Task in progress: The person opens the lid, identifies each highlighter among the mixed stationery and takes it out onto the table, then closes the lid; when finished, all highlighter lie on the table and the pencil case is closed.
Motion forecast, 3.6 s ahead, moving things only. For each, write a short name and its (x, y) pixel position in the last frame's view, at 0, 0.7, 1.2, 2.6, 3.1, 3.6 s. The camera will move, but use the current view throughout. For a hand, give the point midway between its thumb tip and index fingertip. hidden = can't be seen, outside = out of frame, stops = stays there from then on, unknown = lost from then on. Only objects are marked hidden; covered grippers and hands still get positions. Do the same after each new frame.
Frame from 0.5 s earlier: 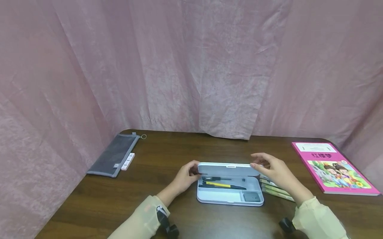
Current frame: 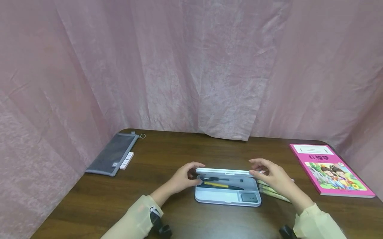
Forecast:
left hand: (201, 173) (206, 174) (210, 180) (209, 184) stops
right hand: (247, 166) (246, 178) (242, 186) (240, 188) stops

